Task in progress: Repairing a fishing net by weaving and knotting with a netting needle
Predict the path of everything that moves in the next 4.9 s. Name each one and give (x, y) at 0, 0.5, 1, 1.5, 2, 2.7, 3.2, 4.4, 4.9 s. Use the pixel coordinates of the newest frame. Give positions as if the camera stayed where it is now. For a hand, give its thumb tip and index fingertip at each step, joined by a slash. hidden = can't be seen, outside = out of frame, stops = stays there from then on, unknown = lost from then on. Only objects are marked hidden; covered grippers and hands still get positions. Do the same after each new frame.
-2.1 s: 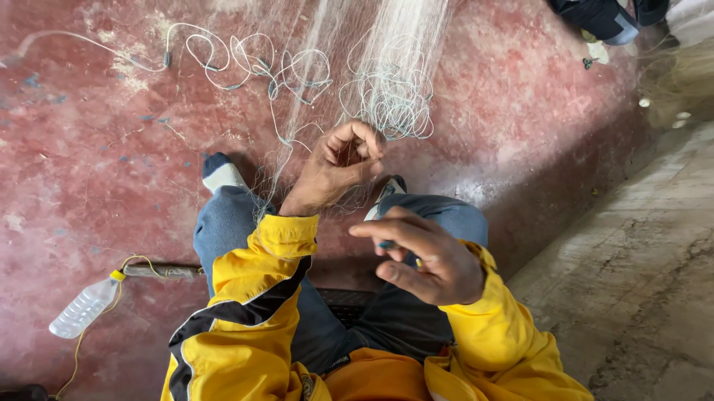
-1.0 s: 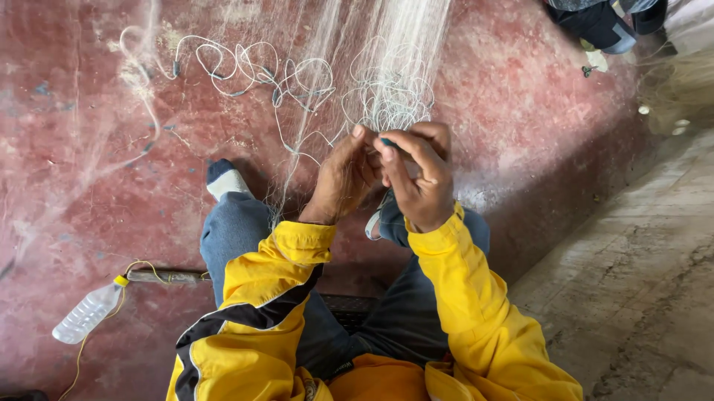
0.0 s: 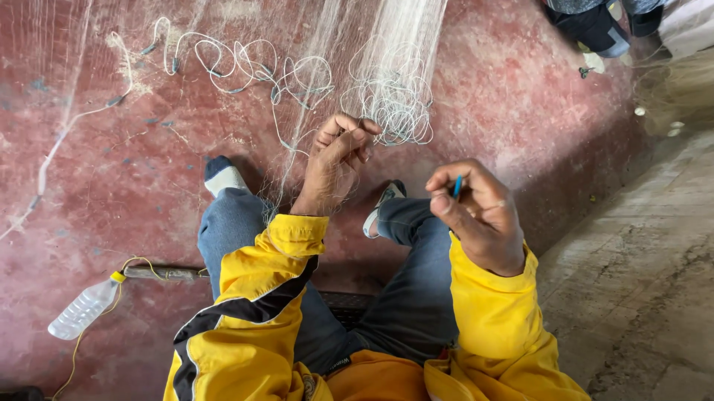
blue netting needle: (457, 187) (460, 207) (453, 200) (456, 172) (414, 133) (410, 130) (408, 133) (384, 226) (385, 139)
left hand: (361, 134)/(358, 138) (350, 118)/(356, 122) (329, 113)/(343, 109) (333, 119)/(346, 120) (341, 132)/(355, 138) (350, 143)/(350, 148) (356, 144)/(357, 153) (357, 130)/(335, 142) (337, 124)/(334, 139)
right hand: (436, 196)/(432, 184) (435, 211)/(436, 211) (431, 203)/(434, 207) (440, 176)/(433, 167) (406, 132)/(399, 115) (404, 126)/(400, 110) (400, 127)/(396, 114) (382, 229)/(348, 230) (374, 137)/(369, 127)

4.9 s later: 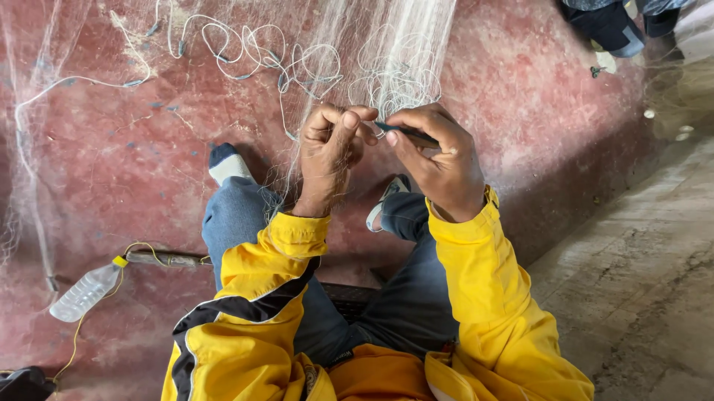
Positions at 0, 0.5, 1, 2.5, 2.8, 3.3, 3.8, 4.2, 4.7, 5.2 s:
blue netting needle: (404, 133) (464, 124) (548, 246) (467, 289) (435, 273) (395, 122) (384, 115) (429, 158) (432, 170) (493, 175)
white fishing net: (366, 65) (370, 64) (377, 69) (379, 70) (377, 70) (368, 68) (369, 69) (364, 68) (370, 68) (375, 70)
left hand: (352, 115)/(349, 130) (359, 122)/(349, 129) (350, 116)/(348, 126) (377, 120)/(344, 137) (384, 129)/(349, 133) (352, 115)/(348, 126) (345, 104)/(360, 130) (365, 116)/(352, 128) (368, 114)/(341, 131) (372, 111)/(341, 129)
right hand: (392, 130)/(387, 119) (466, 131)/(458, 120) (561, 274)/(558, 253) (512, 299)/(493, 303) (459, 278)/(437, 282) (400, 125)/(398, 112) (389, 124)/(382, 104) (442, 168)/(435, 162) (402, 165)/(397, 156) (467, 178)/(460, 186)

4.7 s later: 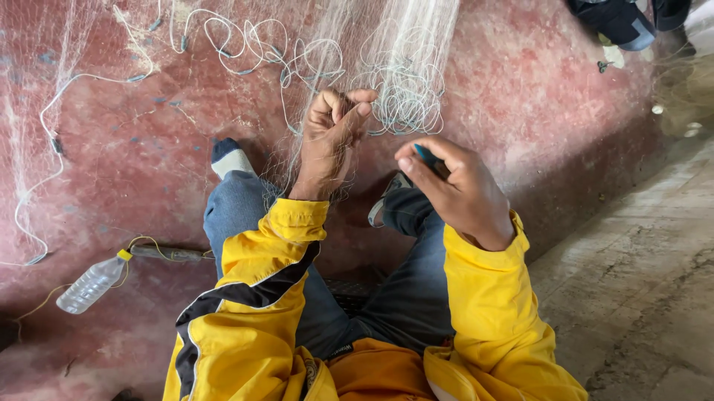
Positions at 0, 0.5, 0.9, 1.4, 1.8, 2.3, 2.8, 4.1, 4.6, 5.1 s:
blue netting needle: (430, 159) (489, 163) (403, 190) (374, 96) (387, 94) (389, 92) (425, 85) (454, 103) (433, 144) (430, 189)
white fishing net: (368, 58) (373, 59) (370, 58) (365, 52) (361, 52) (359, 50) (358, 51) (353, 55) (365, 59) (372, 61)
left hand: (367, 104)/(339, 122) (370, 101)/(339, 120) (380, 103)/(340, 119) (330, 78)/(324, 109) (339, 80)/(332, 107) (344, 87)/(337, 110) (344, 85)/(334, 109) (350, 88)/(339, 112) (359, 93)/(349, 115) (360, 95)/(348, 115)
right hand: (399, 155)/(394, 146) (462, 166)/(456, 174) (406, 191)/(375, 188) (381, 96)/(373, 86) (377, 92)/(376, 84) (401, 96)/(393, 86) (442, 88)/(445, 75) (487, 102)/(477, 89) (403, 142)/(405, 132) (410, 188)/(407, 182)

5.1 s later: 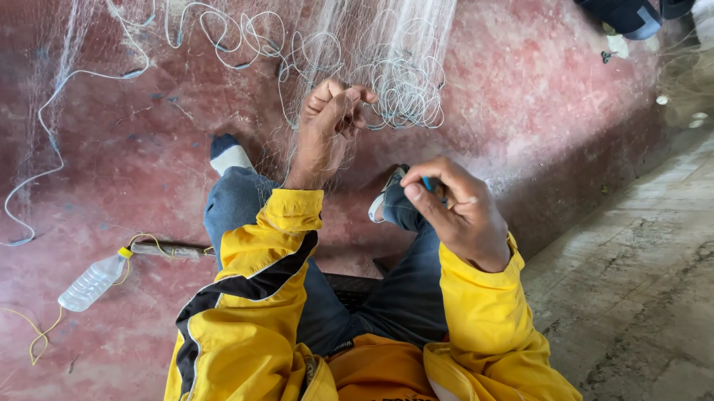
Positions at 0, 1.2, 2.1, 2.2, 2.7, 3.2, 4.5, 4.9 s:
blue netting needle: (428, 185) (380, 121) (362, 133) (359, 135) (363, 134) (369, 135) (370, 140) (376, 146)
small red-handled scissors: hidden hidden hidden hidden hidden (450, 345) (427, 146) (434, 123)
white fishing net: (368, 53) (371, 49) (378, 52) (386, 56) (402, 57) (396, 56) (353, 55) (355, 56)
left hand: (356, 89)/(344, 110) (362, 102)/(365, 105) (349, 97)/(347, 106) (348, 100)/(347, 106) (352, 97)/(350, 101) (356, 100)/(358, 103) (368, 105)/(367, 112) (382, 116)/(379, 123)
right hand: (407, 185)/(405, 178) (381, 132)/(384, 115) (460, 280)/(463, 272) (457, 301)/(463, 286) (446, 346)/(456, 336) (438, 358)/(453, 334) (411, 156)/(426, 122) (439, 131)/(437, 105)

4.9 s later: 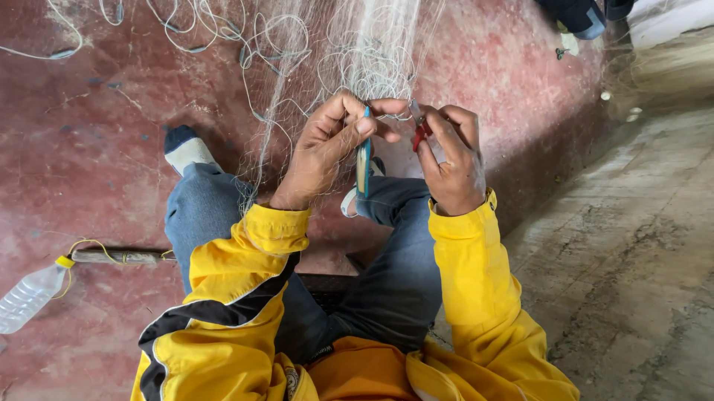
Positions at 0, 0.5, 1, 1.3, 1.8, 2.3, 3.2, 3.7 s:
blue netting needle: (364, 154) (364, 153) (364, 154) (362, 150) (345, 126) (359, 159) (402, 229) (420, 236)
small red-handled scissors: (419, 126) (418, 124) (422, 123) (422, 129) (453, 284) (427, 355) (439, 349) (438, 331)
white fishing net: (340, 53) (338, 54) (336, 56) (339, 55) (356, 67) (408, 106) (470, 162) (467, 166)
left hand: (371, 121)/(366, 128) (371, 121)/(367, 128) (372, 124)/(368, 129) (366, 116)/(363, 123) (333, 92)/(343, 100) (333, 124)/(348, 98) (393, 193)/(403, 176) (409, 207)/(416, 181)
right hand: (424, 134)/(424, 107) (426, 133)/(425, 102) (432, 129)/(423, 98) (427, 136)/(424, 106) (448, 296)/(457, 266) (424, 376)/(427, 330) (440, 367)/(438, 326) (434, 338)/(438, 317)

